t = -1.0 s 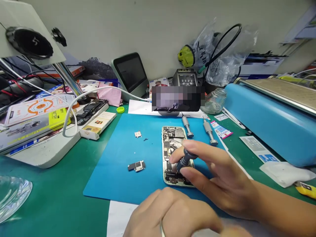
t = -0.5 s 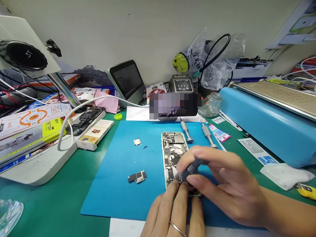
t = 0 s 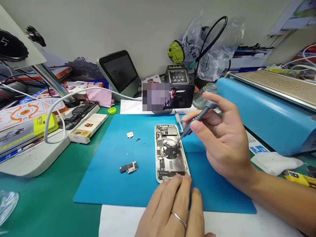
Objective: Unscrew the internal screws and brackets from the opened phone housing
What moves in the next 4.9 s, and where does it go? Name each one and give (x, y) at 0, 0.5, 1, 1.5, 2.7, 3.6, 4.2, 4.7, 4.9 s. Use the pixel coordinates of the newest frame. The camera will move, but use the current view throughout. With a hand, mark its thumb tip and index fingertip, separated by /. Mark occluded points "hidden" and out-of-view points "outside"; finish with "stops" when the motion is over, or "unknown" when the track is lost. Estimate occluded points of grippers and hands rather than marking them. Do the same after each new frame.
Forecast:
gray precision screwdriver: (196, 120) (190, 119) (175, 124) (187, 133) hidden hidden (187, 151) (190, 155) (192, 153)
small black and silver phone component: (129, 168) (129, 168) (128, 159) (159, 157) hidden hidden hidden hidden hidden
left hand: (214, 229)/(199, 190) (131, 186)/(137, 176) (130, 163)/(124, 154) (171, 163)/(164, 148) (177, 163)/(170, 144) (180, 163)/(171, 145) (178, 161)/(169, 145) (181, 160)/(171, 144) (176, 161)/(168, 146)
right hand: (191, 120)/(200, 96) (183, 118)/(187, 104) (168, 133)/(166, 114) (180, 152)/(178, 135) unknown

